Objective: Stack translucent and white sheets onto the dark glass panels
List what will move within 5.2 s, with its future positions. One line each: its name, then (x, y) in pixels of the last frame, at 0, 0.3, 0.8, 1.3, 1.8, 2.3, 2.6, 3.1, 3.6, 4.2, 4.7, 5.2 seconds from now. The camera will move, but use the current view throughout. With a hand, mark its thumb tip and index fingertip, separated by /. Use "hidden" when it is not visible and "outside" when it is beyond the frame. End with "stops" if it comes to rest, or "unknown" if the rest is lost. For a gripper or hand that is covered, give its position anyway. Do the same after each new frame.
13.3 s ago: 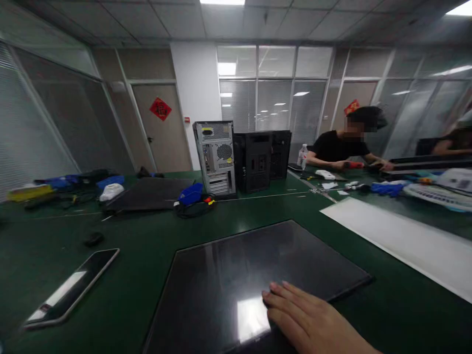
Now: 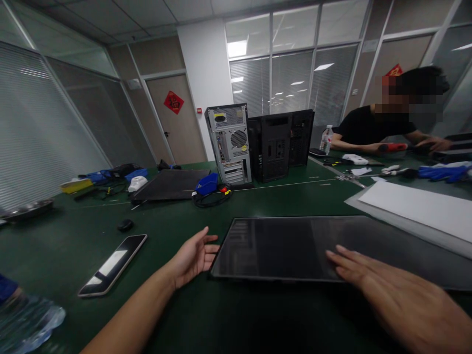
dark glass panel: (336, 248) (275, 238) (268, 233) (268, 237) (267, 237) (270, 232) (268, 228) (269, 231) (269, 231) (269, 231) (269, 231) hidden
white opaque sheet: (428, 208) (428, 208) (428, 208) (428, 208) (428, 208) (428, 208) (428, 208) (428, 208) (378, 216) (311, 226) (281, 231) (267, 232)
left hand: (213, 229)/(222, 237) (207, 231)/(206, 219) (204, 230)/(203, 215) (202, 224)/(205, 218) (203, 220)/(204, 219) (234, 248)/(229, 220) (239, 259)/(234, 227) unknown
right hand: (370, 295)/(339, 274) (292, 268)/(275, 260) (287, 257)/(277, 240) (285, 259)/(274, 241) (283, 255)/(272, 239) (283, 262)/(271, 230) (282, 263)/(272, 233) (344, 210)/(350, 194) unknown

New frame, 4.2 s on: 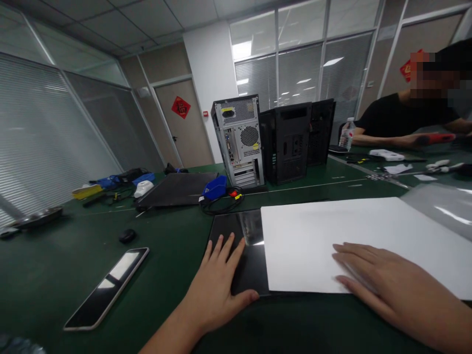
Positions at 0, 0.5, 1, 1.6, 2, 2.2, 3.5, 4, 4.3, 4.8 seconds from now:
white opaque sheet: (354, 243) (314, 250) (290, 247) (287, 246) stops
glossy translucent sheet: (446, 211) (446, 211) (446, 211) (446, 211) outside outside (402, 244) (344, 240) (314, 249) (295, 247)
left hand: (255, 296)/(246, 242) (254, 312)/(250, 278) unknown
right hand: (348, 286)/(331, 255) (357, 259)/(340, 232) (365, 247)/(351, 221) (371, 235)/(362, 219) (429, 219)/(440, 221) (426, 220)/(434, 219) (364, 246)/(359, 233) (363, 258)/(347, 238) (364, 252)/(352, 240) (363, 256)/(349, 244)

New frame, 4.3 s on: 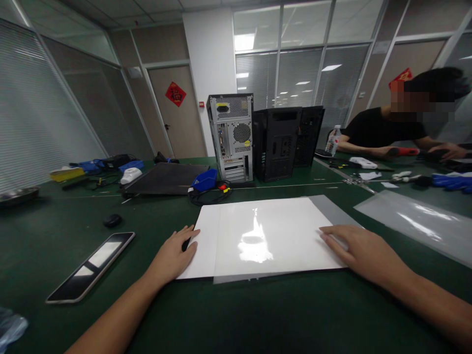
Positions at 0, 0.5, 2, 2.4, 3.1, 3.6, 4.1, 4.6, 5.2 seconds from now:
glossy translucent sheet: (284, 236) (270, 235) (263, 235) (263, 235) (263, 235) hidden hidden hidden hidden
glossy translucent sheet: (426, 222) (426, 222) (420, 228) (432, 229) (354, 233) (308, 233) (279, 237) (269, 242) (264, 242)
right hand: (326, 242)/(319, 232) (324, 245)/(316, 236) (356, 221)/(367, 212) (364, 214)/(373, 201) (331, 235)/(328, 226) (327, 241)/(319, 232) (328, 248)/(314, 237) (327, 248)/(316, 239) (347, 227)/(340, 215)

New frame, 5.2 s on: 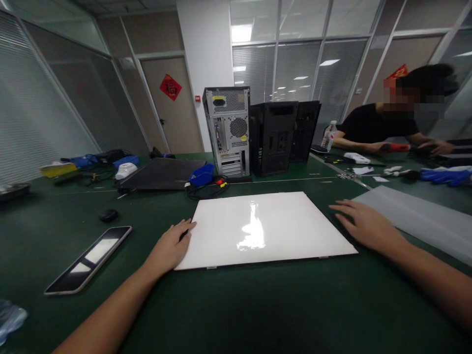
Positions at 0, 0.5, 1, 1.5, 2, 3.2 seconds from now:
frosted translucent sheet: (424, 218) (421, 218) (423, 223) (333, 229) (284, 229) (262, 226)
right hand: (338, 218)/(333, 207) (355, 212)/(356, 209) (352, 208)/(354, 207) (332, 220)/(334, 210) (331, 216)/(326, 204) (317, 235)/(312, 220)

